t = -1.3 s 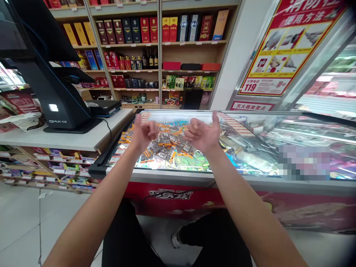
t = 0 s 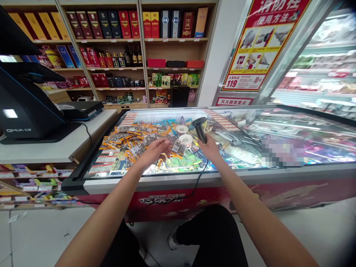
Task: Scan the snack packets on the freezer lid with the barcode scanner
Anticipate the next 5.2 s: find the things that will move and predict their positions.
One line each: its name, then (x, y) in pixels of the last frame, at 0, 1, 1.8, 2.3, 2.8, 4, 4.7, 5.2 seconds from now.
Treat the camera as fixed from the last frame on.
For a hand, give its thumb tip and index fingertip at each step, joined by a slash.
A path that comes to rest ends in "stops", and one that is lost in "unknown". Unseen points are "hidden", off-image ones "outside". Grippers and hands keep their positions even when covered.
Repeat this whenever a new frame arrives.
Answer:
black handheld barcode scanner: (200, 129) (165, 124) (169, 129) (164, 124) (169, 129) (166, 128) (173, 137) (172, 134)
orange-edged snack packet: (179, 148) (180, 144) (188, 127) (177, 128) (181, 129) (193, 130) hidden hidden
orange-edged snack packet: hidden hidden hidden hidden hidden (172, 133) (185, 122) (185, 122)
left hand: (170, 140)/(171, 145) (171, 129)/(168, 130) (172, 134)/(170, 136) (167, 126)/(165, 127) (174, 131)/(170, 135) (170, 125)/(168, 132) (179, 136)/(176, 143) (178, 134)/(174, 142)
right hand: (197, 138)/(198, 136) (181, 147)/(182, 141) (184, 127)/(189, 126) (177, 130)/(179, 125) (179, 123)/(181, 124) (171, 138)/(172, 130) (183, 120)/(187, 121) (183, 120)/(186, 121)

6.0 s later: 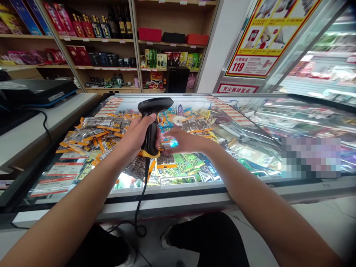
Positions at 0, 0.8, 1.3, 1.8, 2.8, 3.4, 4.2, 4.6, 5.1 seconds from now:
black handheld barcode scanner: (151, 122) (164, 141) (164, 141) (152, 124) (154, 127) (157, 130) (137, 111) (153, 130) (159, 139)
orange-edged snack packet: (164, 143) (188, 116) (189, 116) hidden hidden hidden hidden hidden hidden
orange-edged snack packet: hidden hidden hidden (168, 137) (166, 130) (182, 115) hidden hidden hidden
orange-edged snack packet: hidden hidden hidden hidden hidden hidden (157, 137) (175, 125) (182, 117)
left hand: (158, 114)/(158, 123) (176, 137)/(168, 149) (177, 137)/(169, 147) (160, 118)/(157, 124) (162, 121)/(159, 129) (165, 123)/(162, 133) (142, 98)/(144, 110) (164, 125)/(157, 134) (171, 137)/(161, 149)
right hand: (164, 152)/(161, 139) (187, 118)/(188, 111) (189, 117)/(190, 110) (179, 127)/(181, 117) (164, 133)/(167, 128) (177, 117)/(183, 113) (153, 142)/(152, 127) (177, 118)/(177, 111) (182, 114)/(181, 108)

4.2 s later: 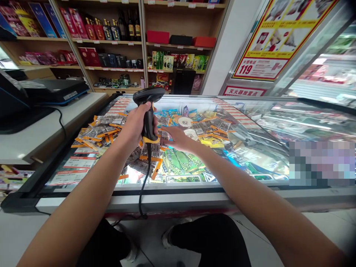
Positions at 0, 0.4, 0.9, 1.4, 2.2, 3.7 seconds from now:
black handheld barcode scanner: (148, 111) (162, 129) (168, 138) (169, 137) (153, 116) (168, 136)
orange-edged snack packet: (164, 137) (181, 126) (189, 118) (190, 118) hidden hidden
left hand: (154, 100)/(155, 111) (173, 125)/(166, 134) (179, 137)/(169, 148) (180, 137)/(169, 146) (162, 110)/(160, 118) (176, 135)/(169, 144)
right hand: (160, 142)/(159, 127) (184, 120)/(184, 113) (189, 115)/(189, 109) (190, 116)/(190, 110) (170, 129)/(168, 122) unknown

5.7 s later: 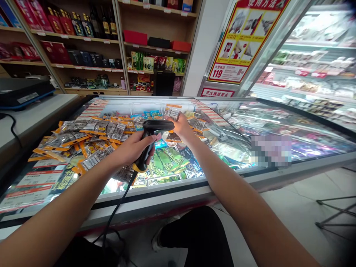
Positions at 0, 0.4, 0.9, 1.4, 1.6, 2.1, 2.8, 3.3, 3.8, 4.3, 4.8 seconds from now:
black handheld barcode scanner: (149, 139) (148, 138) (139, 129) (133, 124) (132, 124) (128, 119) (137, 129) (143, 139) (128, 120) (127, 119) (137, 128)
orange-edged snack packet: (172, 112) (173, 111) (178, 119) (166, 128) hidden hidden hidden hidden hidden hidden hidden
orange-edged snack packet: hidden hidden hidden hidden hidden (136, 149) (159, 130) (168, 120) (167, 134) (162, 137) hidden
orange-edged snack packet: hidden hidden hidden hidden hidden (125, 176) (125, 176) (125, 176) (125, 176) (128, 166) (166, 117)
left hand: (160, 135)/(155, 142) (158, 136)/(153, 146) (149, 126)/(146, 136) (141, 119)/(138, 126) (139, 118)/(138, 124) (136, 112)/(135, 120) (146, 125)/(141, 136) (153, 139)/(144, 149) (136, 114)/(135, 123) (135, 111)/(135, 120) (146, 124)/(142, 134)
right hand: (164, 115)/(167, 114) (166, 115)/(170, 113) (171, 119)/(178, 112) (161, 130)/(162, 121) (170, 130)/(167, 123) (135, 155)/(136, 146) (164, 121)/(162, 117) (171, 116)/(171, 112) (166, 126)/(166, 120) (135, 175)/(130, 159) (168, 117)/(173, 120)

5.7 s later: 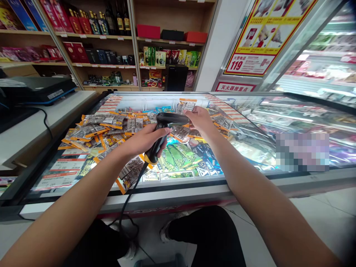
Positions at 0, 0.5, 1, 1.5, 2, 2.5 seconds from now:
black handheld barcode scanner: (161, 131) (153, 121) (145, 113) (150, 121) (153, 124) (150, 122)
orange-edged snack packet: (186, 109) (188, 119) (186, 123) hidden hidden hidden
orange-edged snack packet: (130, 174) (130, 174) (156, 143) (174, 122) (176, 122) (179, 119)
left hand: (172, 129)/(167, 140) (162, 118)/(158, 125) (151, 107)/(155, 116) (158, 118)/(154, 126) (161, 121)/(156, 132) (159, 118)/(155, 126)
right hand: (183, 111)/(189, 115) (183, 119)/(186, 113) unknown

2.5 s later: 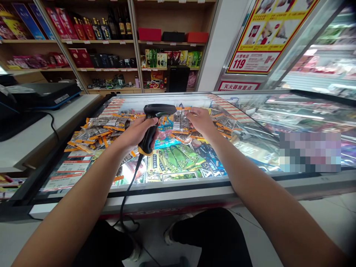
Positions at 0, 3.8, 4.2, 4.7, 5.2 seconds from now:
black handheld barcode scanner: (152, 124) (135, 108) (140, 111) (155, 120) (151, 119)
orange-edged snack packet: hidden (149, 126) (162, 115) (176, 109) (199, 106)
left hand: (160, 119)/(157, 127) (140, 97)/(143, 107) (147, 105)/(145, 111) (161, 123)/(155, 128) (159, 119)/(154, 123)
right hand: (184, 112)/(186, 117) (151, 129)/(155, 125) (169, 116)/(168, 113) (178, 103)/(176, 105) (202, 96)/(199, 98)

